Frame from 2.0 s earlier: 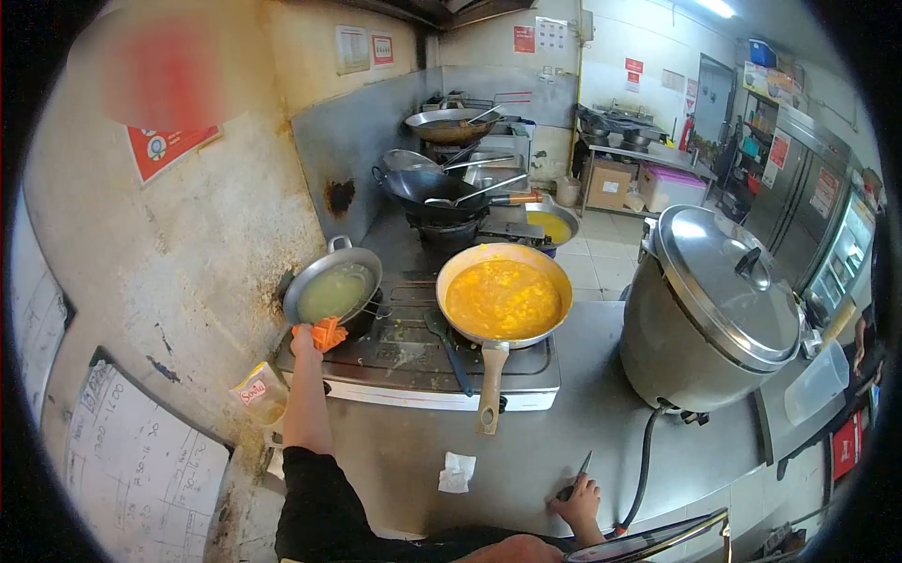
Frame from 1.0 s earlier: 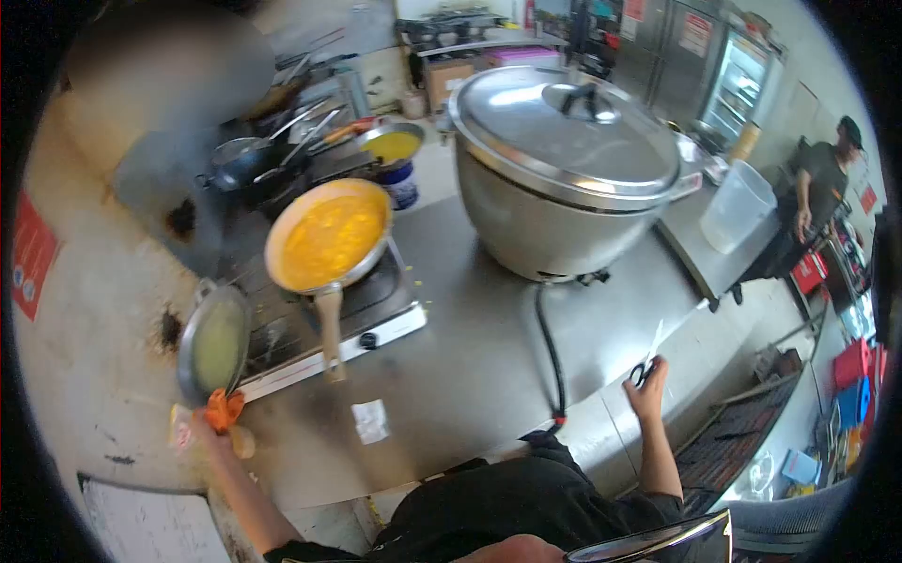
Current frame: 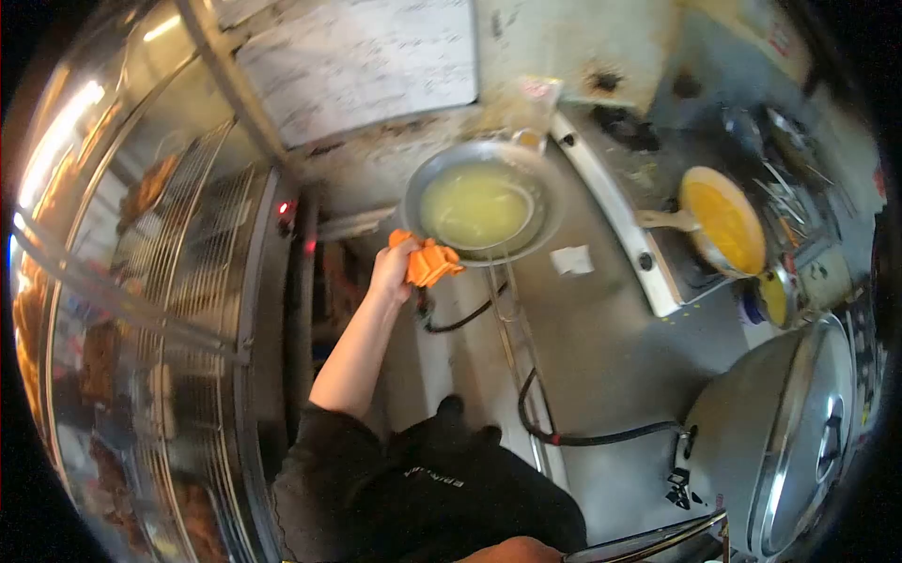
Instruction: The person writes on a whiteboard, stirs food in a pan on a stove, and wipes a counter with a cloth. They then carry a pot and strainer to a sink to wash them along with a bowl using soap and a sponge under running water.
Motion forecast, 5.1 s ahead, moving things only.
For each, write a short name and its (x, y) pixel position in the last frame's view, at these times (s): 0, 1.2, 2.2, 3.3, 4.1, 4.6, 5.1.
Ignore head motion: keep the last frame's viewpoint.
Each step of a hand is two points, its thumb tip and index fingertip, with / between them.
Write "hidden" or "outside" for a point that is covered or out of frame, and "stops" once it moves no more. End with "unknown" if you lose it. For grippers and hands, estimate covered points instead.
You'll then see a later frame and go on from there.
gray two-handled pot: (482, 203) (405, 331) (630, 407) hidden hidden hidden hidden
wire mesh strainer: (481, 210) (404, 340) (618, 407) hidden hidden hidden hidden
orange cloth: (430, 262) (374, 406) (507, 376) outside hidden hidden hidden
left hand: (416, 243)/(420, 239) (361, 395)/(360, 383) (521, 359)/(533, 349) outside unknown
right hand: (636, 562)/outside (566, 442)/(572, 435) (589, 555)/(596, 556) outside outside unknown

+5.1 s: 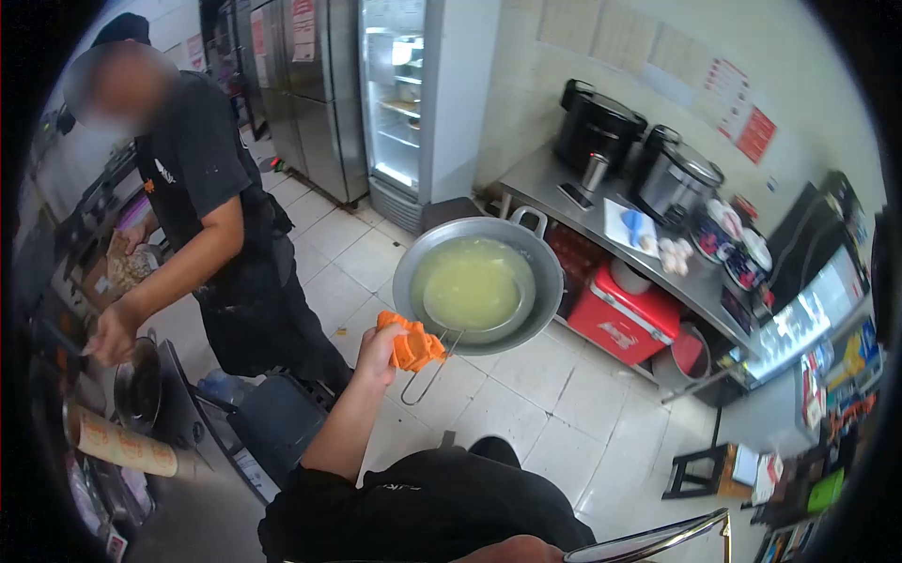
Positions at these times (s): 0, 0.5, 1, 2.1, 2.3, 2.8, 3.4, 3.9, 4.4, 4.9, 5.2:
gray two-handled pot: (478, 286) (370, 186) (296, 155) (215, 151) (208, 151) (196, 145) (183, 146) (172, 150) (171, 158) stops
wire mesh strainer: (472, 291) (357, 169) (283, 139) (212, 125) (207, 124) (196, 120) (184, 122) (173, 130) (170, 137) stops
orange cloth: (414, 345) (332, 200) (273, 159) (210, 129) (206, 127) (195, 121) (184, 122) (171, 131) (167, 138) stops
left hand: (400, 330)/(407, 323) (323, 197)/(325, 197) (267, 160)/(268, 160) (206, 140)/(207, 141) (202, 138)/(202, 140) (191, 132)/(192, 133) (180, 132)/(180, 134) (168, 140)/(168, 141) (165, 146)/(165, 148) stops
right hand: (565, 528)/(565, 531) (526, 337)/(528, 338) (417, 216)/(418, 216) (307, 144)/(310, 147) (296, 136)/(299, 139) (262, 114)/(263, 114) (254, 112)/(256, 112) (227, 124)/(227, 126) (195, 118)/(196, 118) (170, 139)/(171, 142) (169, 140)/(171, 139)

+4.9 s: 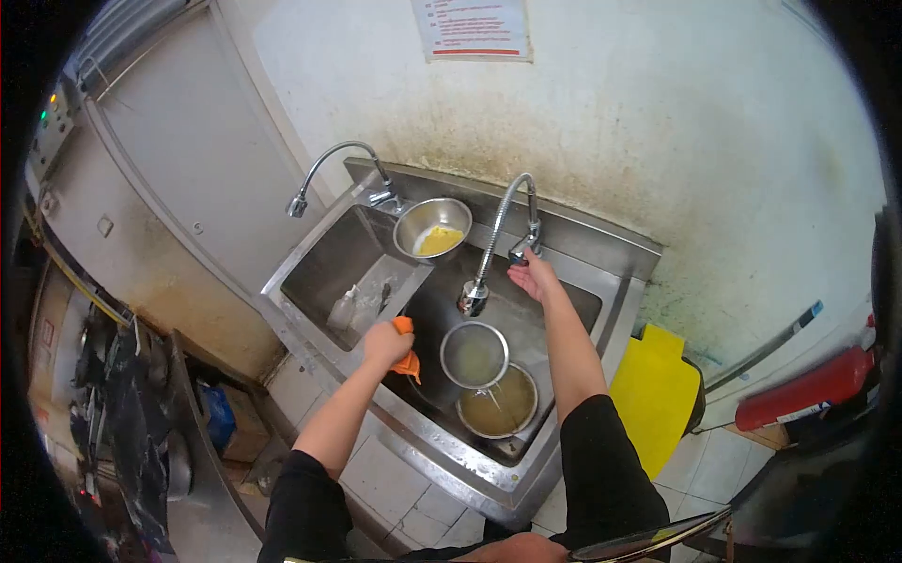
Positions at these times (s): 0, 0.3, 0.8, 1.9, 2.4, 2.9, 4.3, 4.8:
orange cloth: (406, 355) (409, 333) (266, 486) outside hidden hidden hidden hidden
small steel bowl: (433, 229) (433, 229) (433, 229) (433, 229) (438, 227) (394, 282) (504, 459) (465, 469)
yellow sponge: (440, 241) (440, 241) (440, 241) (440, 241) (443, 239) (403, 288) (494, 460) (454, 470)
blue dish soap jug: hidden hidden hidden hidden hidden (527, 468) (613, 523) (567, 497)
flexible chrome faucet: (505, 218) (508, 227) (499, 244) (517, 250) (520, 242) stops
left hand: (407, 337)/(395, 338) (413, 328)/(401, 326) (287, 481)/(282, 483) (283, 498)/(263, 492) (418, 240)/(421, 244) (359, 305)/(362, 305) (457, 472)/(456, 431) (434, 481)/(426, 440)
right hand: (522, 251)/(518, 262) (515, 246)/(528, 251) (508, 258)/(495, 253) (495, 303)/(501, 289) (607, 479)/(608, 478) (517, 486)/(530, 479) (598, 523)/(598, 507) (533, 493)/(538, 482)

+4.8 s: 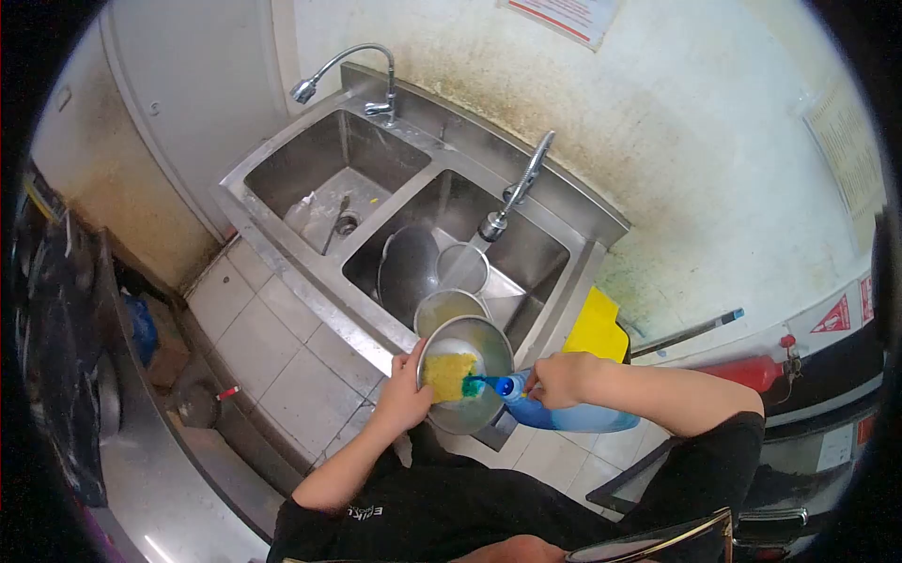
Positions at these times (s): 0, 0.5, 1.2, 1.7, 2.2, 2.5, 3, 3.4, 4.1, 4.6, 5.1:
small steel bowl: (465, 372) (460, 365) (489, 280) (469, 245) (467, 258) (464, 256) (461, 251) (458, 249) (468, 240) (456, 244) (460, 245)
yellow sponge: (448, 376) (443, 372) (481, 288) (476, 256) (470, 270) (466, 269) (458, 266) (457, 264) (472, 254) (449, 254) (455, 259)
blue dish soap jug: (567, 405) (564, 398) (608, 447) (528, 449) (484, 411) (492, 412) (492, 412) (492, 412) hidden hidden hidden
left hand: (425, 388)/(420, 340) (424, 379)/(417, 335) (452, 301)/(450, 273) (438, 269)/(435, 259) (429, 275)/(429, 271) (425, 275)/(424, 271) (416, 265)/(417, 265) (420, 271)/(418, 259) (436, 260)/(434, 236) (424, 264)/(426, 234) (430, 266)/(428, 236)
right hand: (538, 396)/(536, 389) (530, 381)/(532, 374) (614, 463)/(616, 445) (505, 462)/(516, 465) (477, 419)/(484, 414) (451, 468)/(452, 464) (396, 472)/(393, 471) (397, 482)/(391, 480) (453, 486)/(446, 481) (441, 264)/(443, 249) (441, 268)/(442, 267)

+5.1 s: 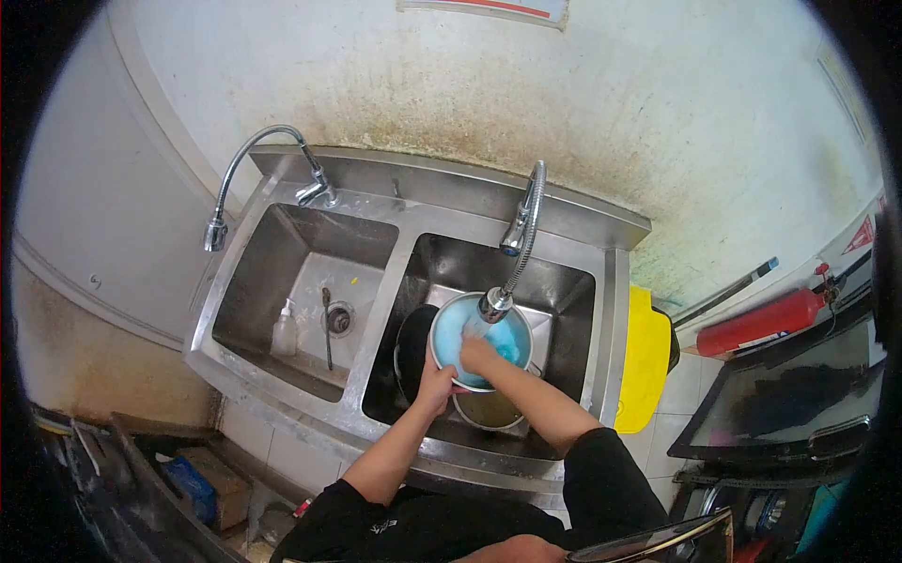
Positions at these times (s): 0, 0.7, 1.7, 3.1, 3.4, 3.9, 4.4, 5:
gray two-handled pot: (414, 345) (414, 345) (414, 345) (414, 345) (414, 345) (414, 345) (414, 345) (446, 361)
small steel bowl: (479, 341) (472, 344) (407, 244) (403, 222) stops
yellow sponge: (474, 338) (458, 339) (398, 231) stops
flexible chrome faucet: (530, 232) (530, 232) (530, 232) (530, 232) (530, 232) (504, 237) (508, 234) (523, 229)
left hand: (455, 375)/(437, 335) (448, 376)/(435, 338) (388, 275)/(375, 247) (467, 312)/(472, 311) (418, 346)/(419, 343) (396, 361)/(391, 358) (434, 355)/(421, 355) (401, 364)/(394, 354)
right hand: (462, 352)/(462, 347) (452, 348)/(448, 326) (469, 344)/(468, 337) (470, 313)/(471, 309) (524, 291)/(502, 285) (441, 289)/(432, 284) (448, 295)/(438, 293) (483, 301)/(483, 293)

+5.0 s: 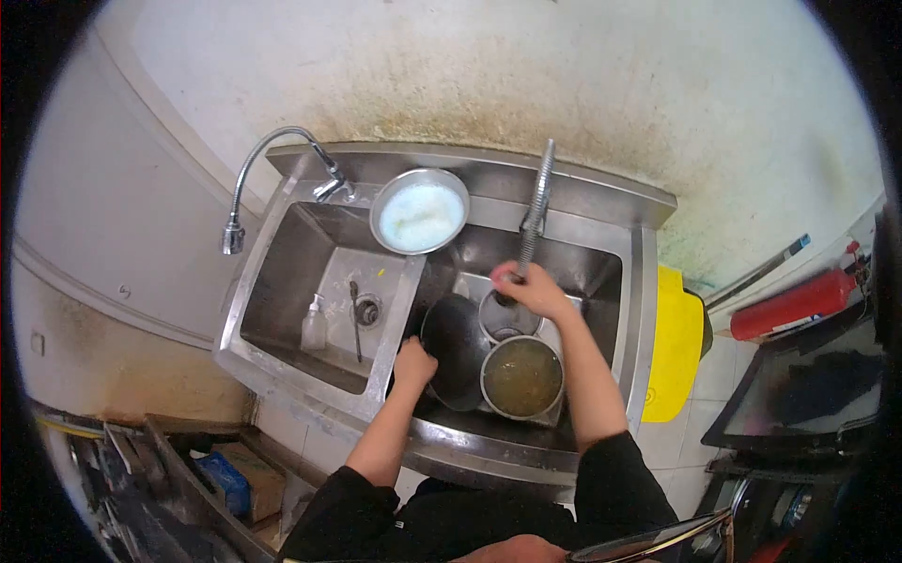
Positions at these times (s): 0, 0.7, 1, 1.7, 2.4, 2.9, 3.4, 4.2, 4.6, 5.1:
gray two-handled pot: (454, 352) (283, 354) (215, 341) (257, 380) (366, 378) (345, 383) (337, 388) (350, 387) (375, 385) (397, 372)
yellow sponge: (419, 221) (419, 221) (416, 216) (408, 323) (385, 370) (430, 403) (454, 309) (382, 390) (431, 292) (368, 375)
left hand: (424, 355)/(416, 345) (389, 370)/(381, 341) (338, 388)/(337, 356) (379, 411)/(364, 368) (383, 420)/(372, 384) (369, 422)/(356, 390) (375, 431)/(358, 389) (373, 428)/(356, 387) (379, 430)/(363, 386) (372, 420)/(369, 388)
right hand: (501, 287)/(501, 280) (421, 240)/(411, 210) (423, 230)/(404, 218) (399, 334)/(420, 311) (382, 388)/(385, 360) (433, 425)/(411, 403) (448, 344)/(440, 318) (388, 406)/(378, 382) (409, 317)/(422, 286) (372, 398)/(361, 371)

